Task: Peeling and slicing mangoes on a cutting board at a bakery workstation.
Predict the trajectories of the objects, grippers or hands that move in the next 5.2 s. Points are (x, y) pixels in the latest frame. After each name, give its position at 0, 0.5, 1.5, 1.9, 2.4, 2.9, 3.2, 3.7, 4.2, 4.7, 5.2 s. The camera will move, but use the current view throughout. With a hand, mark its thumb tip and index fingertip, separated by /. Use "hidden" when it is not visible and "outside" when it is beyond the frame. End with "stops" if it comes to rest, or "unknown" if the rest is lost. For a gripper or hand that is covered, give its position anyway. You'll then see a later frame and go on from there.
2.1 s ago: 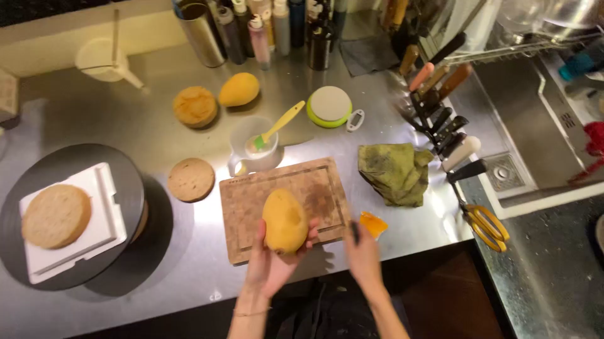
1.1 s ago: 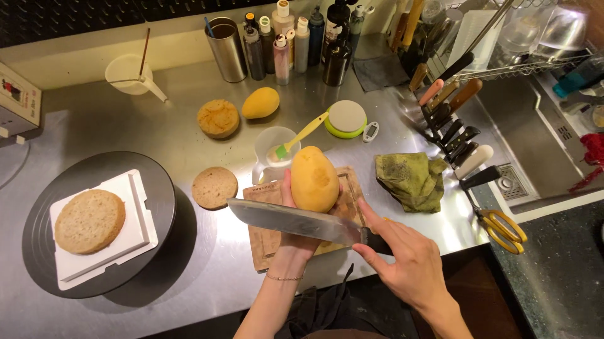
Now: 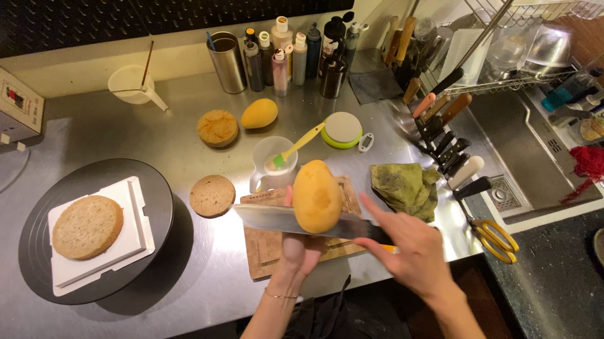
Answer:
large kitchen knife with black handle: (307, 222) (304, 209) (338, 201) (322, 184) (329, 178) (394, 166) (398, 199) (416, 187) (412, 194) (378, 233) (303, 252)
yellow mango: (317, 196) (324, 194) (320, 213) (316, 205) (307, 197) (317, 211) (318, 219) (314, 214) (318, 218) (329, 224) (341, 225)
mango half with skin: hidden hidden hidden hidden hidden hidden (307, 197) (329, 155) (323, 158) stops
left hand: (288, 193)/(314, 183) (295, 188)/(323, 179) (291, 208)/(312, 192) (289, 201)/(304, 179) (280, 221)/(333, 190) (325, 233)/(304, 204) (323, 212)/(295, 196) (318, 140)/(334, 157) (323, 207)/(311, 200) (312, 206)/(318, 203) (312, 196)/(326, 201)
right hand: (356, 240)/(363, 196) (349, 231)/(358, 187) (381, 231)/(384, 185) (371, 210)/(376, 165) (386, 196)/(402, 154) (403, 201)/(406, 183) (404, 225)/(396, 218) (419, 221)/(402, 222) (406, 228)/(396, 220) (385, 256)/(374, 232) (354, 282)/(356, 245)

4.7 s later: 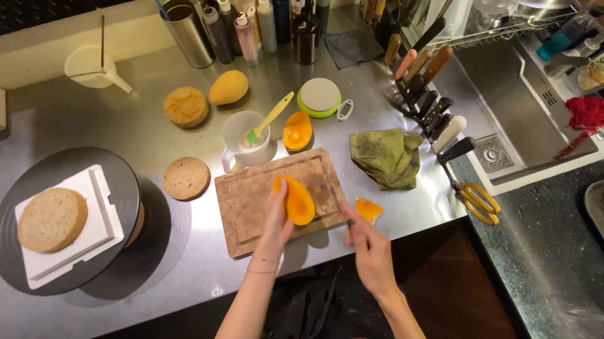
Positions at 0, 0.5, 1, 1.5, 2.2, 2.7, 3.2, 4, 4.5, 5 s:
large kitchen knife with black handle: (345, 205) (252, 233) (246, 228) (246, 237) (243, 244) (244, 239) (245, 237) (261, 164) (306, 165) (222, 217)
yellow mango: (296, 200) (294, 202) (289, 203) (282, 206) (265, 206) (265, 221) (271, 246) (298, 248) (248, 208) (249, 189)
mango peel strips: hidden hidden hidden hidden hidden hidden hidden (319, 211) (313, 194) (292, 202)
left hand: (284, 182)/(291, 178) (274, 172)/(289, 177) (275, 172)/(290, 178) (278, 181)/(290, 181) (254, 172)/(285, 172) (246, 174)/(296, 188) (249, 197)/(313, 209) (287, 206)/(321, 209) (234, 180)/(251, 182) (236, 167)/(247, 155)
right hand: (353, 228)/(342, 205) (306, 259)/(309, 221) (300, 256)/(304, 220) (304, 265)/(305, 222) (312, 266)/(311, 221) (317, 261)/(314, 215) (323, 261)/(315, 208) (329, 217)/(316, 188) (329, 199)/(311, 183) (275, 247)/(273, 209)

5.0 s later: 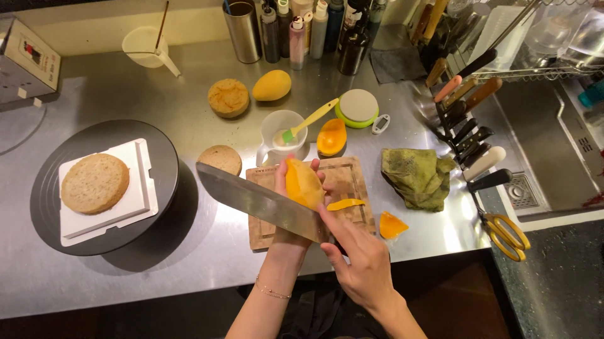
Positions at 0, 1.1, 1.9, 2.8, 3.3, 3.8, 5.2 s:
large kitchen knife with black handle: (272, 206) (269, 215) (273, 209) (289, 187) (301, 174) (320, 157) (280, 213)
yellow mango: (303, 184) (312, 178) (323, 183) (329, 218) (336, 238) (320, 222) (310, 186)
left hand: (284, 162)/(294, 152) (306, 167)/(312, 135) (303, 164)/(330, 136) (319, 188)/(361, 156) (344, 202)/(374, 171) (329, 208)/(346, 202) (294, 169)/(307, 162)
right hand: (318, 244)/(321, 207) (333, 247)/(332, 206) (345, 243)/(344, 201) (360, 228)/(358, 184) (375, 224)/(369, 183) (366, 205)/(363, 190) (332, 244)/(329, 209)

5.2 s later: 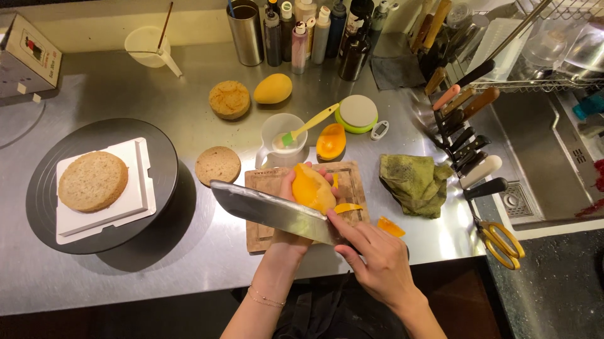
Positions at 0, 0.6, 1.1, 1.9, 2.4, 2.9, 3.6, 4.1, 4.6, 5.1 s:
large kitchen knife with black handle: (281, 214) (289, 223) (288, 223) (302, 192) (312, 173) (337, 154) (278, 219) (281, 209) (283, 209) (284, 198)
yellow mango: (311, 188) (327, 186) (330, 194) (342, 221) (342, 231) (289, 185) (307, 177) (310, 173) (314, 176) (315, 196)
left hand: (295, 171)/(308, 164) (314, 164)/(341, 149) (315, 164)/(351, 155) (338, 183)/(375, 177) (336, 201)/(353, 203) (273, 155)/(300, 153) (293, 151)/(319, 146) (296, 151)/(313, 138) (300, 158)/(321, 140) (306, 168)/(326, 146)
right hand: (333, 246)/(330, 211) (353, 256)/(352, 214) (358, 256)/(354, 213) (373, 232)/(372, 187) (377, 220)/(375, 189) (366, 197)/(356, 183) (332, 249)/(331, 205) (338, 239)/(335, 200) (346, 243)/(342, 197) (350, 236)/(345, 195)

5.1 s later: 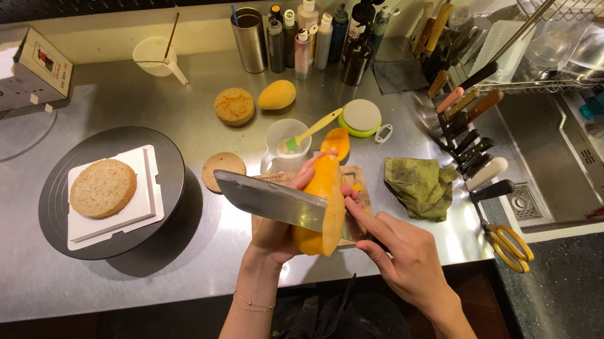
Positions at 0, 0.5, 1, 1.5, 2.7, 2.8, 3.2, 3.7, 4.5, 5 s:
large kitchen knife with black handle: (288, 204) (283, 207) (295, 193) (310, 185) (348, 233) (353, 228) (319, 219) (321, 217) (314, 214) (314, 222)
yellow mango: (319, 202) (322, 210) (325, 223) (324, 233) (296, 203) stops
left hand: (310, 175)/(329, 153) (316, 182)/(341, 163) (330, 183)/(350, 169) (331, 193)/(364, 182) (307, 216)/(301, 188) (301, 216)/(296, 195) (299, 216)/(302, 198) (300, 215)/(302, 198) (299, 216)/(301, 199) (296, 217)/(297, 199)
right hand: (354, 242)/(349, 201) (353, 244)/(351, 198) (363, 238)/(361, 194) (373, 229)/(371, 194) (358, 268)/(361, 267) (361, 263)/(366, 264) (334, 251)/(347, 257) (335, 248)/(346, 257) (326, 246)/(339, 253) (331, 259)/(344, 268)

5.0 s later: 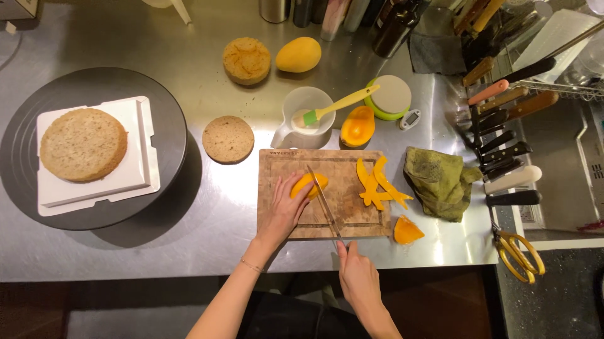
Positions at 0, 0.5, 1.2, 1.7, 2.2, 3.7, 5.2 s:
large kitchen knife with black handle: (325, 205) (319, 197) (318, 205) (322, 207) (314, 199) (313, 210) (305, 207)
left hand: (308, 200)/(312, 180) (308, 200)/(312, 180) (305, 202)/(308, 184) (303, 203)/(305, 183) (303, 203)/(305, 183) (297, 206)/(298, 188) (292, 206)/(295, 189)
right hand: (339, 247)/(351, 258) (329, 233)/(343, 242) (346, 305)/(354, 315) (334, 247)/(341, 259) (326, 238)/(337, 247) (325, 250)/(334, 260) (319, 246)/(330, 259)

